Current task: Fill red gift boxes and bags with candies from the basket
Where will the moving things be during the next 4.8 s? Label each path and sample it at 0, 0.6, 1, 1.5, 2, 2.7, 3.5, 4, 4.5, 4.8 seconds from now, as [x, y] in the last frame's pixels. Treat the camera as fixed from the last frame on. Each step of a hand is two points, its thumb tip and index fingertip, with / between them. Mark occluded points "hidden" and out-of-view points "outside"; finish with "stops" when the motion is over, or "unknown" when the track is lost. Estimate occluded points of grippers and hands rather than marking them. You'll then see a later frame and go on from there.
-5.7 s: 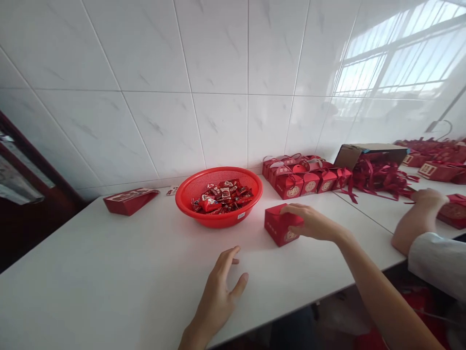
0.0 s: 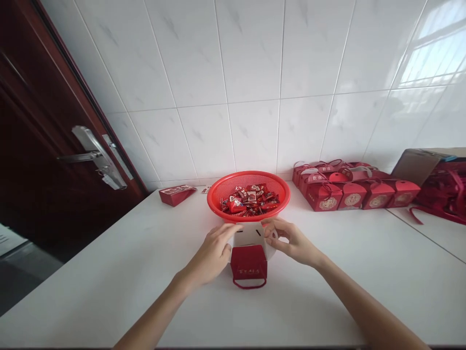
handful of wrapped candies: hidden hidden hidden hidden hidden [257, 190] [270, 178] [271, 176] [261, 182] [257, 185]
left hand: [226, 245]/[245, 227] [230, 250]/[242, 235] [256, 208]/[261, 201] [259, 196]/[256, 202] [254, 190]/[252, 198] [258, 181]/[257, 188] [249, 222]/[260, 222] [252, 189]/[251, 188] [253, 183]/[255, 187] [255, 185]/[256, 188]
right hand: [265, 237]/[268, 241] [266, 242]/[258, 238] [277, 219]/[270, 220] [280, 213]/[277, 217] [277, 219]/[272, 216] [261, 194]/[261, 185] [268, 181]/[272, 180] [268, 177]/[267, 178] [259, 184]/[258, 184] [259, 184]/[258, 184]

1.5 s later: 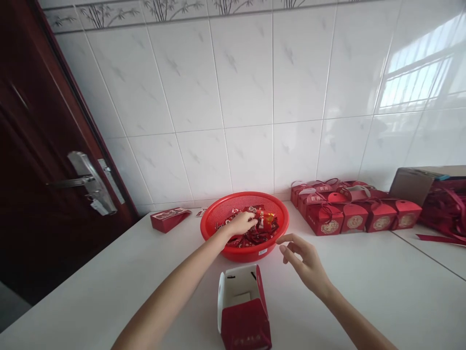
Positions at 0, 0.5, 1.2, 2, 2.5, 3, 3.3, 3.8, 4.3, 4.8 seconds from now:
handful of wrapped candies: hidden hidden [255, 214] [267, 201] [268, 199] [258, 206] [255, 209] [254, 209] [261, 206] [253, 210]
left hand: [257, 220]/[255, 226] [252, 213]/[249, 223] [255, 204]/[255, 211] [247, 250]/[259, 249] [250, 212]/[248, 211] [250, 206]/[252, 210] [252, 209]/[254, 211] [251, 210]/[250, 206] [246, 206]/[245, 211] [256, 218]/[253, 223]
right hand: [280, 243]/[276, 246] [276, 248]/[272, 245] [259, 218]/[259, 208] [266, 204]/[270, 203] [265, 200]/[265, 201] [256, 208]/[255, 208] [256, 208]/[256, 208] [255, 209]/[255, 210] [256, 207]/[259, 209] [255, 211]/[255, 212]

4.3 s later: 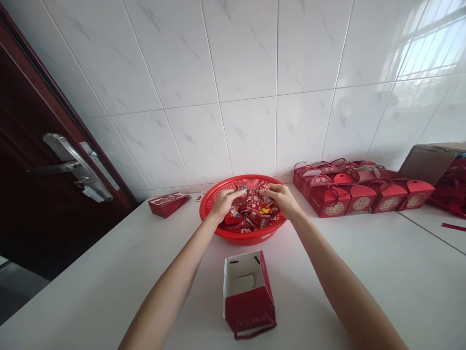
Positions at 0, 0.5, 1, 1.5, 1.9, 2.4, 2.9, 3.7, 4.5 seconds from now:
left hand: [247, 191]/[246, 195] [258, 203]/[255, 208] [243, 226]/[246, 218] [249, 230]/[241, 223] [252, 221]/[250, 214] [250, 193]/[249, 194] [250, 187]/[233, 198] [243, 208]/[240, 211] [245, 212]/[244, 212]
right hand: [258, 192]/[261, 194] [257, 196]/[257, 197] [262, 184]/[264, 188] stops

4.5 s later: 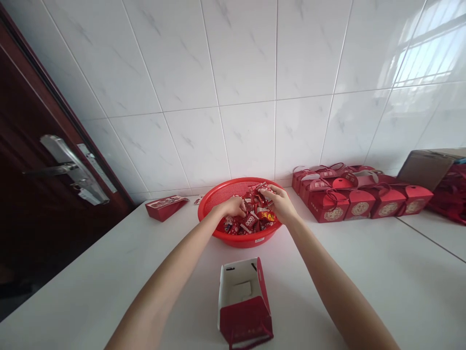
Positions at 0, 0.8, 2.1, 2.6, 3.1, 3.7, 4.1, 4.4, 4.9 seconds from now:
red gift box with cord handles: [244, 302] [244, 302] [245, 301] [251, 296] [252, 296] [250, 292] stops
handful of wrapped candies: [261, 193] [264, 195] [244, 210] [245, 252] [241, 276] [245, 287] hidden hidden hidden
left hand: [244, 217]/[243, 217] [235, 214]/[231, 202] [240, 289]/[240, 265] [249, 303]/[245, 254] [247, 304]/[241, 252] [240, 298]/[232, 249] [230, 282]/[227, 252] [227, 283]/[227, 259] [236, 296]/[237, 273]
right hand: [259, 189]/[260, 191] [260, 190]/[261, 192] [238, 217]/[237, 217] [236, 268]/[242, 268] [235, 261]/[240, 268] [237, 255]/[236, 256] unknown

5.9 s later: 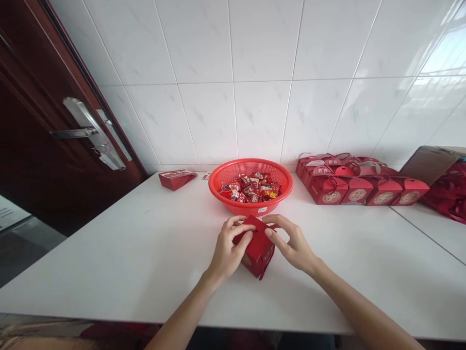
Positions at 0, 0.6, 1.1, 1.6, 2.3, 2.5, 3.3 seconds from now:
red gift box with cord handles: [255, 246] [251, 241] [263, 245] [274, 248] [299, 248] [301, 242] [401, 206]
left hand: [248, 228]/[255, 228] [243, 230]/[247, 225] [244, 235]/[242, 222] [240, 232]/[244, 213] [282, 250]/[282, 217] [276, 248]/[276, 220] [241, 271]/[244, 269]
right hand: [267, 229]/[261, 225] [260, 241]/[261, 217] [274, 228]/[272, 216] [289, 215]/[286, 204] [286, 221]/[279, 216] [297, 212]/[288, 211] [395, 195]/[412, 185]

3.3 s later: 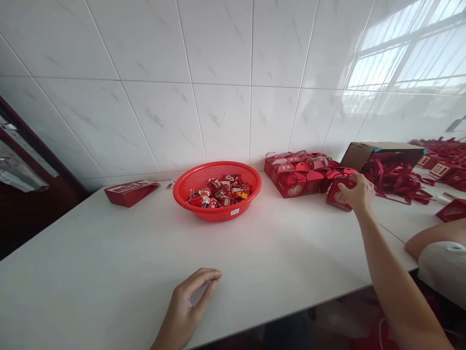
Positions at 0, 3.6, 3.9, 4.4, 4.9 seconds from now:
gift bag with cartoon couple: hidden [79, 283] [183, 238] [216, 246] [215, 246]
left hand: [218, 281]/[221, 278] outside/[9, 230] [160, 206]/[166, 205] [190, 210]/[193, 220] [228, 195]/[228, 191]
right hand: [339, 183]/[348, 174] [276, 216]/[275, 218] [238, 235]/[236, 221] [224, 244]/[223, 234] [244, 217]/[236, 230]

